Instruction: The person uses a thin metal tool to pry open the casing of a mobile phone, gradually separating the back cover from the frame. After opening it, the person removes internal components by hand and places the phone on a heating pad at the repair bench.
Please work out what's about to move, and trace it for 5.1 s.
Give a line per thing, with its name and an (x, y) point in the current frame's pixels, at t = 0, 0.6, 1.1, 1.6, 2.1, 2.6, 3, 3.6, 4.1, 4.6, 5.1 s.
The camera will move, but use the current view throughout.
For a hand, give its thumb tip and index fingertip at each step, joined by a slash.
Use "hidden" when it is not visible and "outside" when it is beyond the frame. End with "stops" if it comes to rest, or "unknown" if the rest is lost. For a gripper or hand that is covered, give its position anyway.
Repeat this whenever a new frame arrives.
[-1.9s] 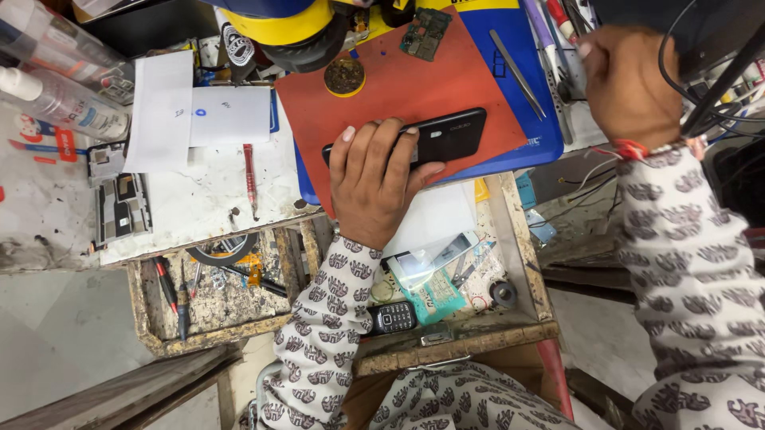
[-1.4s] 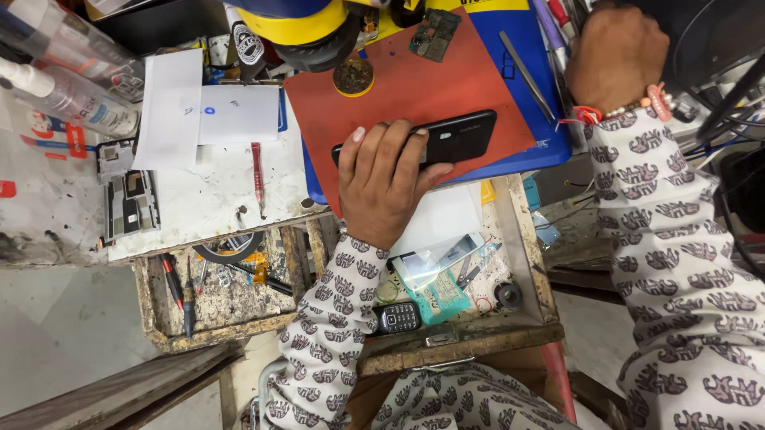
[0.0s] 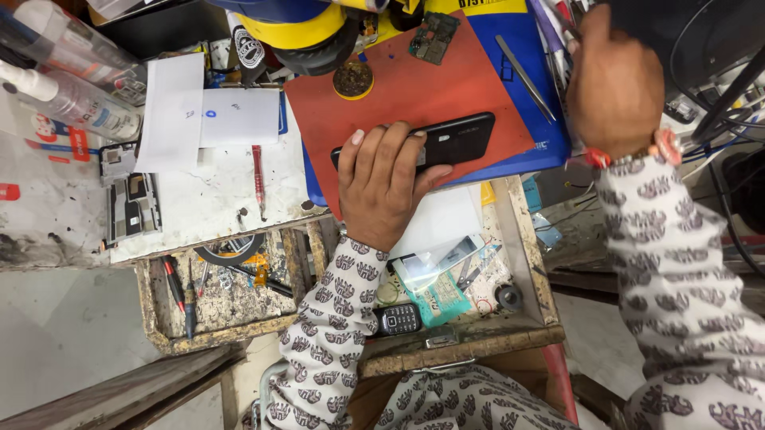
thin metal pry tool: hidden (585, 117) (548, 80) (541, 75) (525, 129) (505, 199) (484, 222) (473, 74) (458, 69) (488, 214) (481, 121)
left hand: (448, 166)/(418, 134) (444, 164)/(412, 146) (446, 165)/(406, 134) (448, 167)/(406, 131) (448, 166)/(398, 138) (442, 170)/(403, 148) (442, 168)/(403, 168) (446, 164)/(404, 159) (446, 165)/(404, 157) (444, 165)/(403, 165) (446, 166)/(403, 172)
right hand: (571, 40)/(592, 22) (512, 139)/(535, 129) (446, 113)/(448, 113) (443, 117)/(460, 111) (440, 129)/(457, 119) (436, 148)/(439, 146) (432, 158)/(439, 148) (429, 120)/(442, 114) (424, 120)/(436, 106) (434, 161)/(439, 144) (440, 131)/(429, 124)

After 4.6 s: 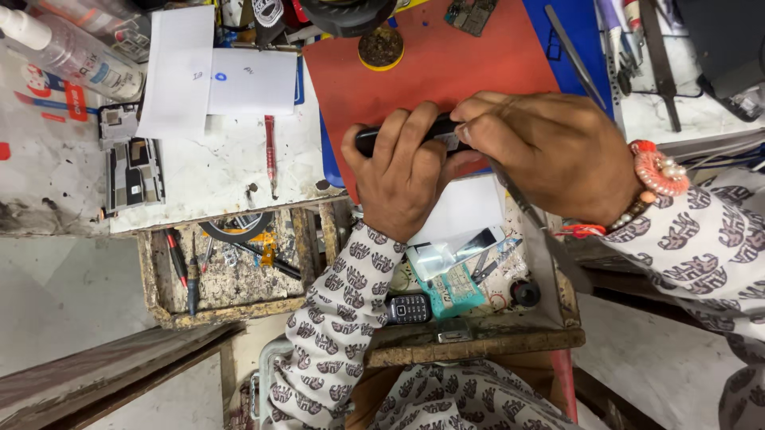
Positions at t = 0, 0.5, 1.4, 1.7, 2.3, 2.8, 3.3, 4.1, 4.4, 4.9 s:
thin metal pry tool: (528, 209) (533, 105) (501, 45) (504, 45) (527, 54) (536, 185) (534, 60) (508, 48) (553, 138) (543, 69)
left hand: (477, 150)/(434, 146) (479, 152)/(433, 155) (476, 148)/(445, 126) (470, 149)/(446, 127) (468, 149)/(448, 125) (473, 147)/(442, 121) (474, 149)/(443, 124) (471, 148)/(449, 126) (472, 148)/(445, 126) (473, 149)/(444, 130)
right hand: (473, 145)/(483, 127) (484, 112)/(474, 103) (470, 99)/(479, 89) (470, 101)/(481, 85) (476, 100)/(479, 94) (487, 136)/(474, 122) (481, 107)/(483, 101) (475, 110)/(480, 90) (496, 129)/(481, 116) (490, 119)/(484, 116)

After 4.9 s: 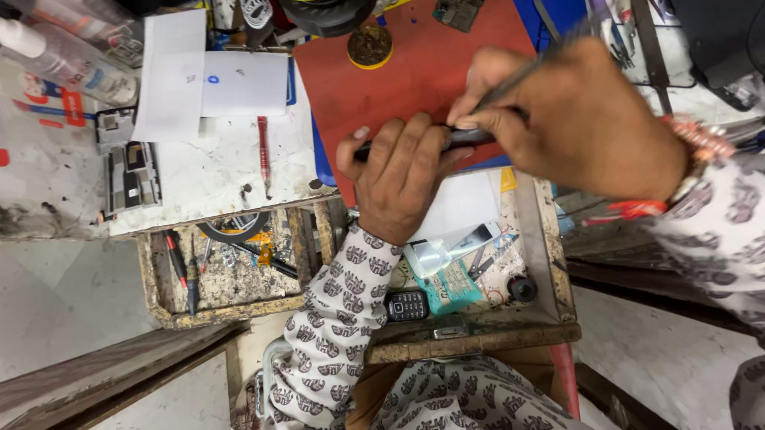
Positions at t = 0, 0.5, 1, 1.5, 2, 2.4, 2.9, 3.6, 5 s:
thin metal pry tool: (534, 63) (499, 46) (549, 73) (560, 67) (517, 64) (500, 58) (498, 56) (503, 58) (545, 102)
left hand: (468, 145)/(439, 126) (460, 143)/(437, 132) (450, 141)/(440, 134) (452, 140)/(438, 135) (452, 142)/(433, 134) (450, 141)/(418, 139) (451, 139)/(422, 128) (451, 140)/(430, 123) (448, 142)/(426, 147)
right hand: (484, 114)/(477, 112) (464, 109)/(473, 94) (479, 119)/(474, 116) (469, 116)/(475, 110) (473, 120)/(468, 112) (467, 119)/(466, 111) (460, 113)/(466, 103) (461, 112)/(464, 102) (489, 126)/(485, 123)

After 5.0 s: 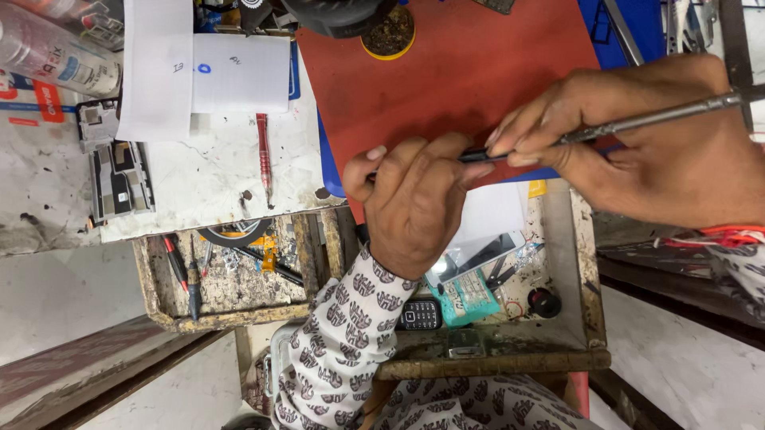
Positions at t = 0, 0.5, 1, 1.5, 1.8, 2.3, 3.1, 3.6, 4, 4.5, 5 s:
black smartphone: (476, 156) (479, 176) (478, 181) (477, 178) (477, 177) (478, 174) (466, 158) (465, 150) (463, 150) (465, 148) (460, 141)
thin metal pry tool: (628, 123) (627, 150) (617, 110) (605, 91) (590, 86) (622, 136) (614, 103) (570, 62) (564, 64) (558, 58) (599, 60)
left hand: (484, 154)/(457, 163) (466, 185)/(465, 185) (463, 184)/(470, 197) (467, 186)/(470, 202) (474, 196)/(474, 198) (470, 196)/(477, 184) (453, 166)/(469, 150) (454, 153)/(472, 145) (449, 151)/(475, 140) (467, 146)/(487, 131) (499, 147)/(479, 115)
right hand: (542, 145)/(537, 141) (540, 176)/(522, 164) (515, 182)/(521, 168) (509, 171)/(516, 162) (512, 170)/(517, 158) (533, 172)/(517, 161) (529, 159)/(523, 148) (516, 138)/(522, 125) (519, 132)/(523, 119) (517, 124)/(522, 102) (526, 116)/(536, 98)

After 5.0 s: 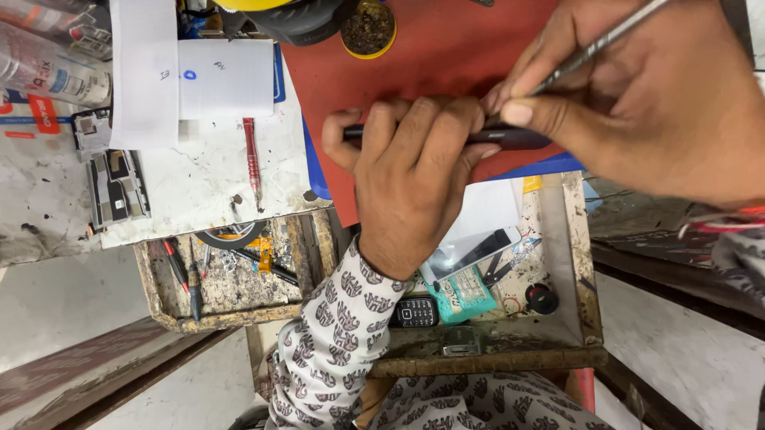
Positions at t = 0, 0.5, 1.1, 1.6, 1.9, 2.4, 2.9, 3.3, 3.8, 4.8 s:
thin metal pry tool: (592, 49) (634, 64) (565, 41) (549, 37) (578, 47) (585, 50) (584, 47) (672, 70) (606, 55) (687, 71)
left hand: (492, 142)/(469, 109) (492, 141)/(465, 113) (493, 141)/(470, 112) (486, 136)/(489, 109) (474, 132)/(484, 114) (483, 132)/(482, 129) (491, 144)/(511, 118) (486, 139)/(498, 128) (487, 139)/(509, 125) (514, 139)/(514, 131)
right hand: (517, 109)/(527, 91) (537, 114)/(543, 101) (520, 106)/(525, 88) (514, 106)/(521, 86) (524, 113)/(532, 94) (538, 113)/(547, 97) (537, 114)/(544, 94) (569, 120)/(573, 107) (559, 107)/(563, 96) (577, 116)/(585, 104)

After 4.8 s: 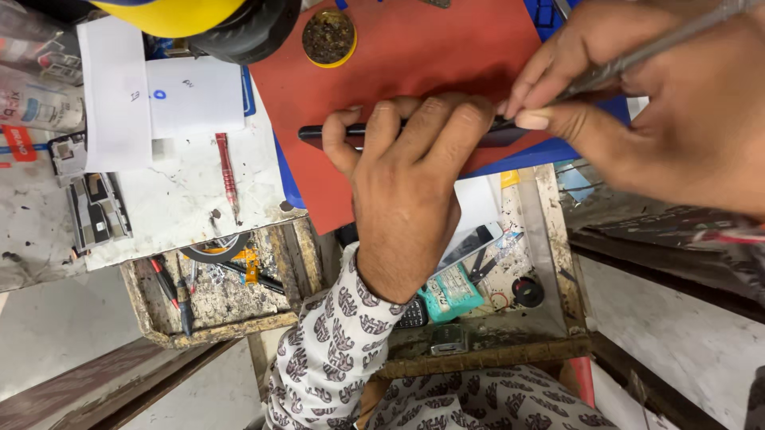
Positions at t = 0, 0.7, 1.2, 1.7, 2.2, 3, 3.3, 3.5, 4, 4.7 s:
black smartphone: (415, 134) (420, 131) (420, 132) (422, 129) (429, 128) (427, 126) (423, 129) (419, 128) (418, 122) (422, 119)
thin metal pry tool: (633, 56) (590, 49) (654, 56) (620, 49) (570, 42) (630, 52) (633, 49) (631, 50) (689, 95) (684, 112)
left hand: (480, 134)/(478, 127) (464, 134)/(485, 117) (467, 133)/(485, 120) (463, 131)/(484, 114) (443, 136)/(493, 114) (449, 136)/(490, 112) (478, 138)/(508, 109) (516, 152)/(527, 126) (476, 126)/(510, 106) (487, 128)/(508, 116)
right hand: (537, 108)/(542, 96) (537, 92)/(539, 81) (550, 104)/(559, 92) (548, 113)/(549, 101) (538, 87)/(537, 76) (568, 105)/(576, 90) (565, 109)/(579, 97) (554, 115)/(571, 99) (570, 103)/(598, 101) (546, 126)/(572, 124)

